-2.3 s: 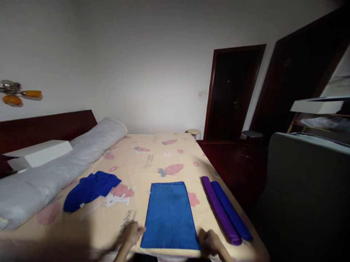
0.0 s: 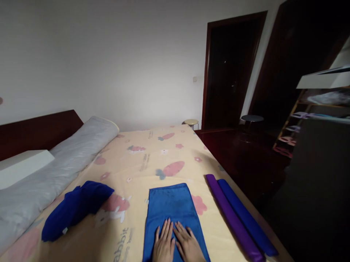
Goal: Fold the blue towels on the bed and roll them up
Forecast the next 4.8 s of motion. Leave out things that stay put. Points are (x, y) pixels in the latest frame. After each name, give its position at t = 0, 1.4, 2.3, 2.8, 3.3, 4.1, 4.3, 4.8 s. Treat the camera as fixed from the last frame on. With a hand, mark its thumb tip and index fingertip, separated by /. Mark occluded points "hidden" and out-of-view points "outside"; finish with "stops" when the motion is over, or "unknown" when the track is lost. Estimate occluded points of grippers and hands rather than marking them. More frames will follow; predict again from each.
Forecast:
light blue towel: (172, 219) (173, 219) (173, 217) (171, 217) (171, 216) (172, 224) stops
left hand: (171, 238)/(173, 223) (151, 191)/(153, 189) (159, 196)/(161, 189) (158, 200)/(158, 189) (149, 237)/(151, 221) outside/(162, 247) outside/(177, 251) outside/(166, 250)
right hand: (176, 242)/(171, 227) (189, 188)/(187, 185) (180, 190)/(178, 187) (180, 199)/(182, 189) (191, 228)/(188, 213) (221, 260)/(208, 240) outside/(177, 245) outside/(189, 257)

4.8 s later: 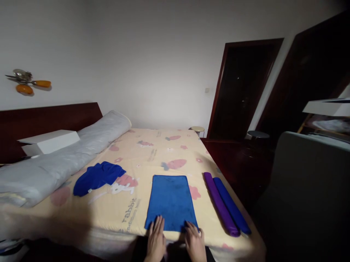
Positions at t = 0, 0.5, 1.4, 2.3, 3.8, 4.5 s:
left hand: (160, 236)/(164, 218) (148, 232)/(154, 221) (146, 221)/(148, 219) (146, 215)/(147, 216) (158, 227)/(161, 214) (159, 226)/(163, 214)
right hand: (187, 235)/(182, 227) (197, 236)/(189, 226) (195, 218)/(194, 221) (196, 215)/(195, 218) (185, 233)/(184, 218) (185, 231)/(181, 219)

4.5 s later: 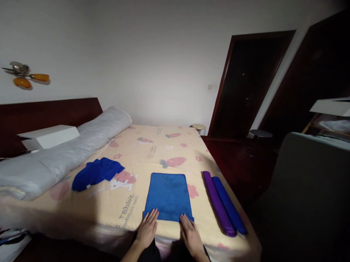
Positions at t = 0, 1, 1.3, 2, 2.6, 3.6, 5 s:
left hand: (156, 223)/(160, 211) (142, 220)/(146, 218) (144, 218)/(147, 210) (163, 227)/(167, 215) (150, 212)/(152, 202) (149, 203)/(150, 194) (144, 219)/(150, 218)
right hand: (182, 229)/(178, 217) (194, 223)/(191, 223) (191, 222)/(187, 216) (173, 228)/(172, 217) (188, 219)/(190, 213) (189, 210)/(189, 204) (191, 221)/(187, 222)

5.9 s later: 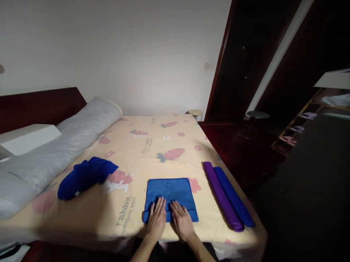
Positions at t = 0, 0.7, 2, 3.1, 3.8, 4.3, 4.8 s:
left hand: (162, 213)/(166, 201) (152, 196)/(152, 186) (152, 214)/(153, 207) (156, 213)/(157, 202) (162, 201)/(165, 191) (161, 224)/(167, 212) (150, 215)/(157, 207)
right hand: (174, 214)/(170, 204) (187, 198)/(188, 189) (191, 214)/(186, 209) (185, 212)/(184, 204) (174, 204)/(171, 195) (186, 221)/(179, 209) (188, 217)/(181, 209)

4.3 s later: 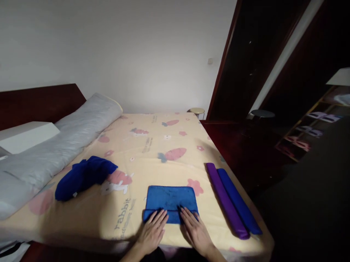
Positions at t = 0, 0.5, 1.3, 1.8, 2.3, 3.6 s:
left hand: (161, 228)/(168, 216) (150, 218)/(158, 209) (152, 220)/(157, 205) (157, 211)/(159, 200) (151, 217)/(159, 203) (155, 212)/(161, 198)
right hand: (187, 225)/(181, 212) (189, 221)/(182, 212) (188, 223)/(185, 209) (184, 209)/(182, 202) (186, 217)/(184, 202) (180, 211)/(176, 196)

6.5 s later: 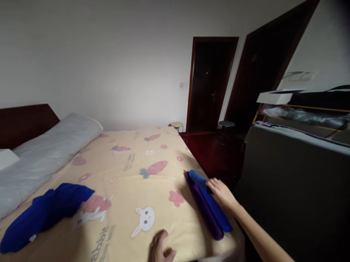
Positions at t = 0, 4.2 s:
left hand: (169, 251)/(167, 232) (59, 215)/(50, 209)

